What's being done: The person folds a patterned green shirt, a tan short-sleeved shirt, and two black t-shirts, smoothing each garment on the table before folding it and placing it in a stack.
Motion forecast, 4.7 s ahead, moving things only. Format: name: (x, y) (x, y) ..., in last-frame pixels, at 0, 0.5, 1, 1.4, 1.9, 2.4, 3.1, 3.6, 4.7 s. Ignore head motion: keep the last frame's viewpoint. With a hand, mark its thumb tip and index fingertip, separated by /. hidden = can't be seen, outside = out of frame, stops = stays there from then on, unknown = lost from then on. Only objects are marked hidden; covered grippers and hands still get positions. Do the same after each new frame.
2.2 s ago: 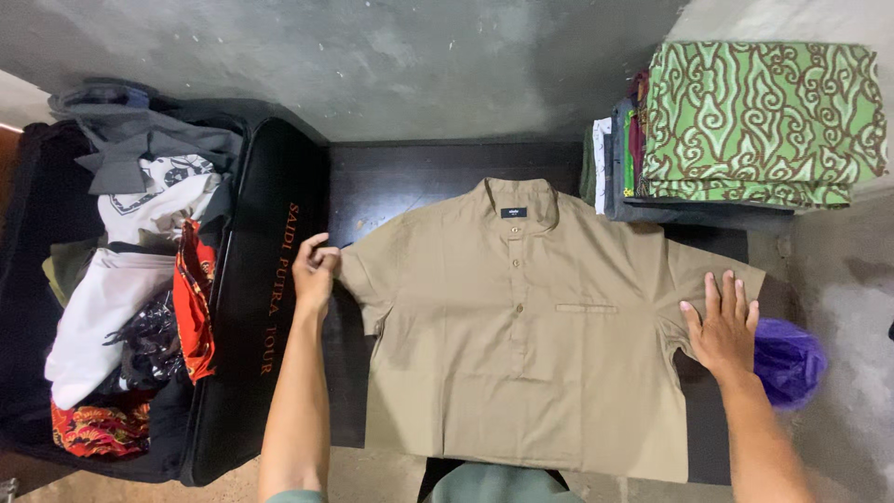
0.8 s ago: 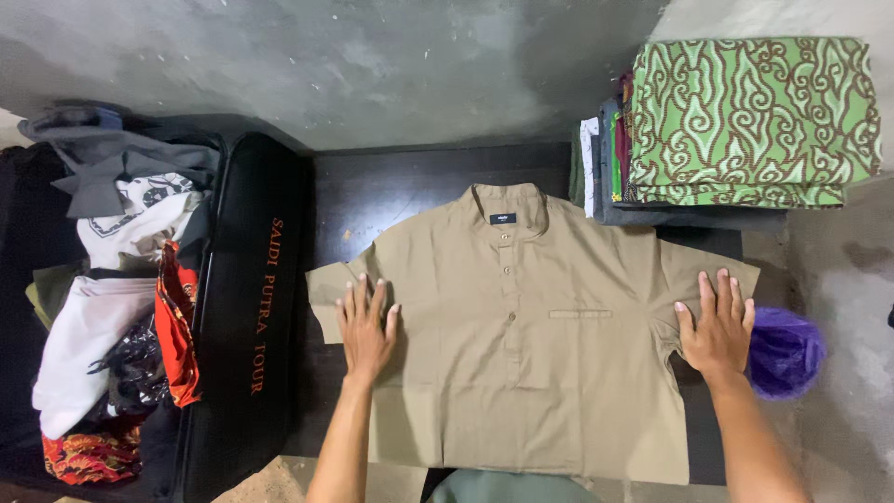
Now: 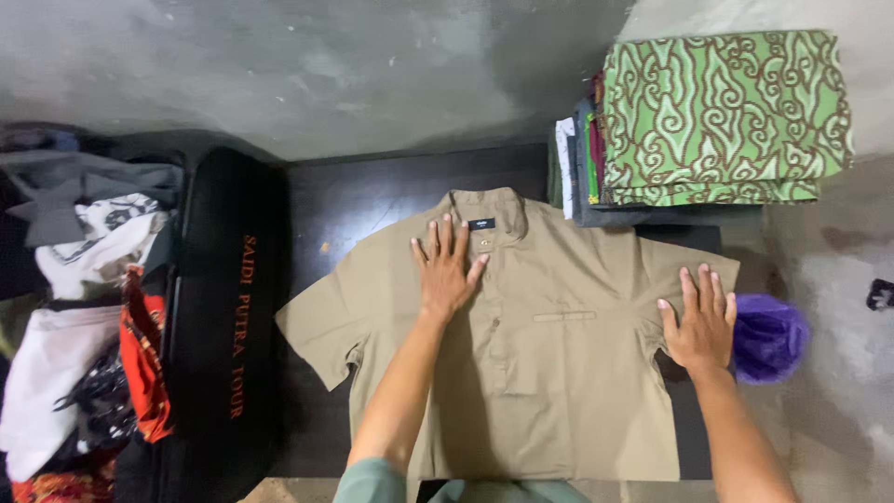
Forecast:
tan short-sleeved shirt: (503, 342) (503, 342) (503, 342) (503, 342) (489, 356) (469, 367) (473, 362) (474, 373) (464, 412)
left hand: (482, 256)/(460, 220) (481, 234)/(457, 195) (552, 239)/(544, 197) (530, 268)/(518, 230) (399, 414)/(368, 385) (378, 434)/(345, 409) (549, 294)/(526, 233) (688, 367)/(661, 327) (561, 271)/(588, 219)
right hand: (662, 305)/(686, 270) (662, 302)/(706, 272) (564, 354)/(594, 311) (556, 390)/(585, 352) (553, 448)/(580, 409) (547, 466)/(572, 431) (607, 468)/(634, 462) (594, 477)/(609, 456) outside

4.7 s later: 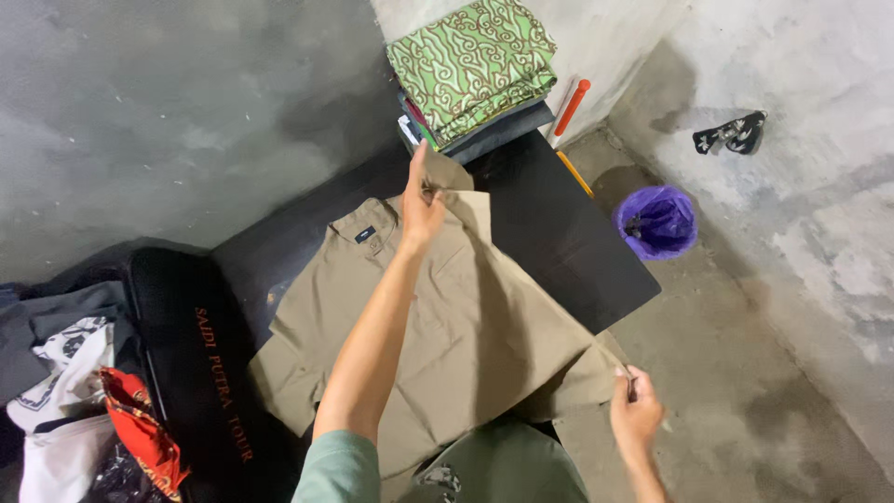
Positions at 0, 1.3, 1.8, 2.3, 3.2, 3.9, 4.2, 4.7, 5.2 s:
tan short-sleeved shirt: (430, 338) (409, 345) (412, 339) (403, 338) (413, 330) (407, 319) (402, 317) stops
left hand: (437, 195)/(425, 147) (387, 239)/(385, 233) (388, 251)/(374, 251) (379, 273)/(368, 268) (351, 303)/(341, 317) (383, 324)/(375, 311) (384, 340)/(356, 336) (417, 288)/(391, 267) (421, 288)/(387, 268)
right hand: (621, 373)/(627, 368) (549, 455)/(555, 451) (547, 420)/(550, 418) (490, 356)/(490, 322) (488, 348)/(489, 316) (395, 244)/(387, 238) (389, 238)/(383, 224) (405, 245)/(401, 209) (404, 246)/(400, 210)

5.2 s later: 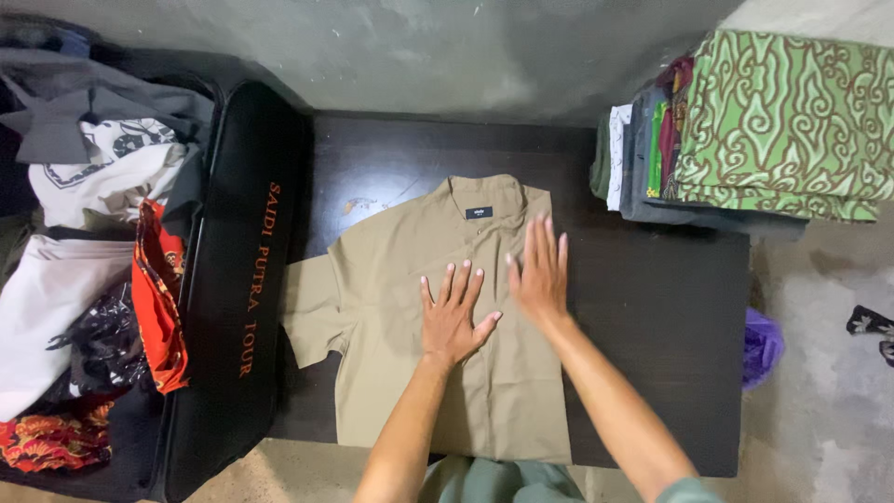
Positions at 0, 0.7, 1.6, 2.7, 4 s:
left hand: (498, 315)/(479, 269) (424, 293)/(412, 277) (444, 336)/(421, 296) (500, 296)/(489, 255) (316, 299)/(290, 298)
right hand: (509, 257)/(534, 220) (489, 285)/(516, 238) (491, 284)/(517, 238) (500, 274)/(515, 236) (517, 262)/(546, 230)

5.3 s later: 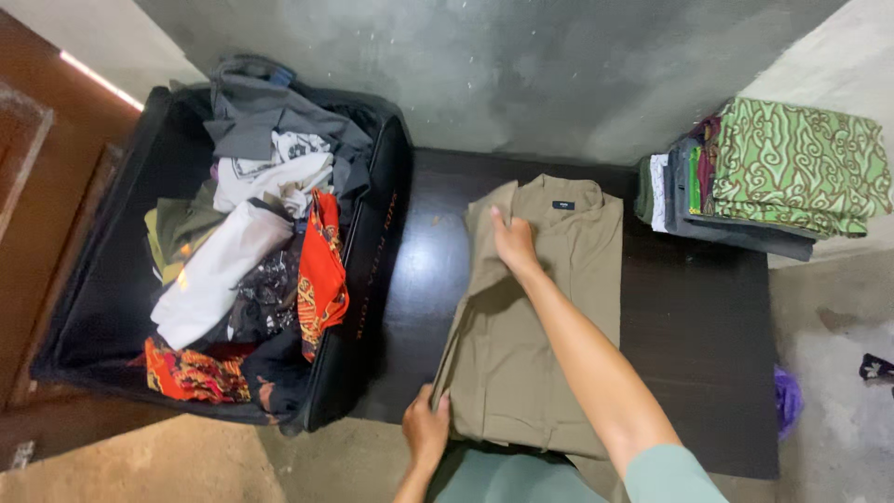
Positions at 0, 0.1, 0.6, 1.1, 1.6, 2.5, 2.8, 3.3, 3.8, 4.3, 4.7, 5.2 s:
tan short-sleeved shirt: (539, 321) (537, 321) (539, 325) (552, 330) (550, 326) (551, 323) (549, 325) (550, 326) (554, 334) (561, 317) (571, 326) (553, 326)
left hand: (444, 394)/(431, 384) (441, 424)/(433, 420) (467, 491)/(460, 477) outside/(514, 461) (511, 502)/(509, 470) (452, 455)/(453, 456) (455, 445)/(481, 438) (486, 459)/(486, 448) (466, 480)/(459, 481) (478, 454)/(457, 446) (536, 276)/(538, 265) (519, 223)/(518, 217)
right hand: (493, 209)/(502, 232) (482, 196)/(492, 220) (486, 185)/(501, 214) (598, 230)/(603, 247) (562, 225)/(570, 206) (545, 207)/(561, 205) (570, 259)/(582, 226) (588, 259)/(607, 248) (613, 230)/(626, 223) (608, 272)/(651, 246) (604, 292)/(611, 266) (601, 309)/(624, 273)

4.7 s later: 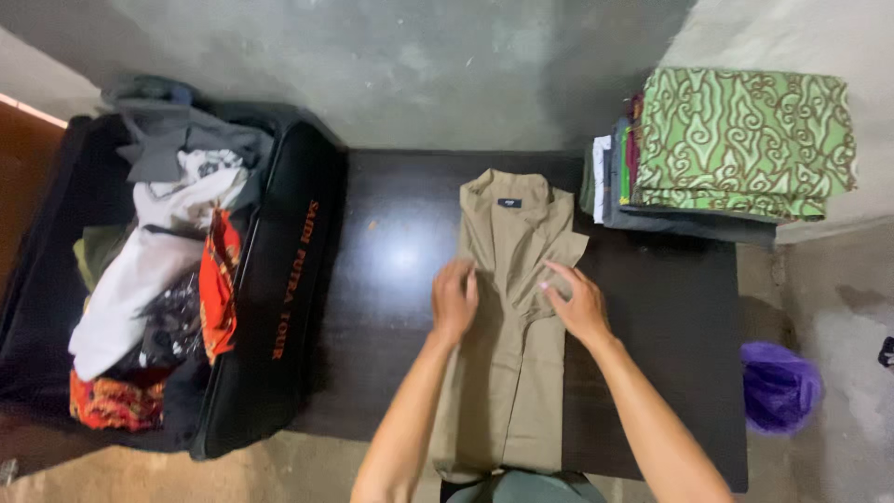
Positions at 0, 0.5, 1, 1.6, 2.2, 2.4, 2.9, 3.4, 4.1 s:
tan short-sleeved shirt: (508, 324) (506, 322) (507, 317) (514, 303) (500, 307) (500, 307) (500, 307) (503, 306) (498, 343)
left hand: (469, 274)/(470, 262) (465, 215)/(466, 209) (466, 194)/(472, 183) (536, 249)/(536, 212) (486, 244)/(498, 210) (490, 257)/(501, 226) (535, 253)/(536, 216) (465, 188)/(454, 167) (454, 271)/(455, 259)
right hand: (542, 286)/(549, 258) (546, 303)/(570, 263) (536, 306)/(578, 273) (541, 311)/(584, 274) (488, 317)/(498, 285) (491, 324)/(500, 293) (503, 334)/(510, 305) (537, 219)/(548, 172) (570, 289)/(545, 257)

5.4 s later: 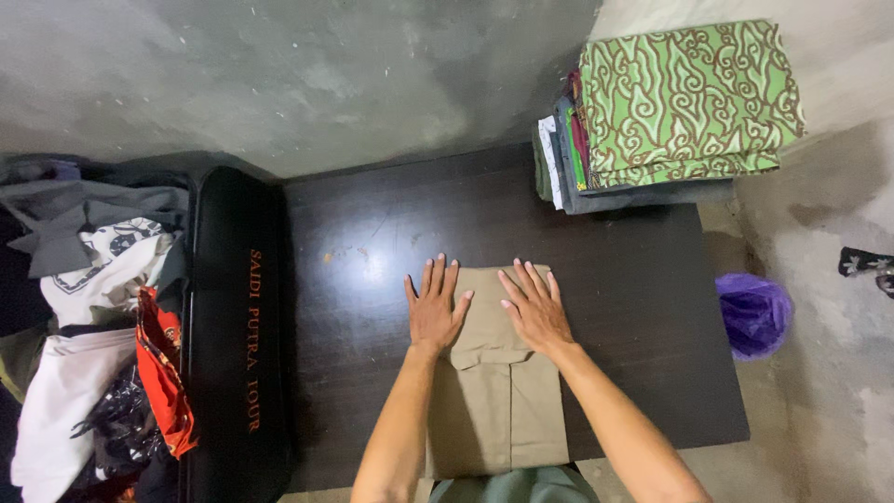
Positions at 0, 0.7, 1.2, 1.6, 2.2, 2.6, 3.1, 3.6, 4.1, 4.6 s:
tan short-sleeved shirt: (493, 369) (481, 350) (480, 374) (486, 376) (486, 376) (486, 376) (491, 383) (487, 330) stops
left hand: (470, 293)/(452, 260) (429, 261)/(422, 250) (427, 361)/(433, 344) (460, 397)/(438, 342) (452, 321)/(431, 289) (445, 328)/(424, 293) (435, 321)/(431, 309) (422, 294)/(434, 281) (445, 372)/(448, 337) (450, 378)/(423, 368)
right hand: (502, 303)/(501, 270) (496, 252)/(492, 235) (515, 359)/(502, 332) (524, 387)/(518, 361) (487, 326)/(506, 283) (500, 335)/(509, 281) (516, 325)/(509, 297) (534, 290)/(509, 267) (554, 341)/(521, 316) (496, 368)/(480, 340)

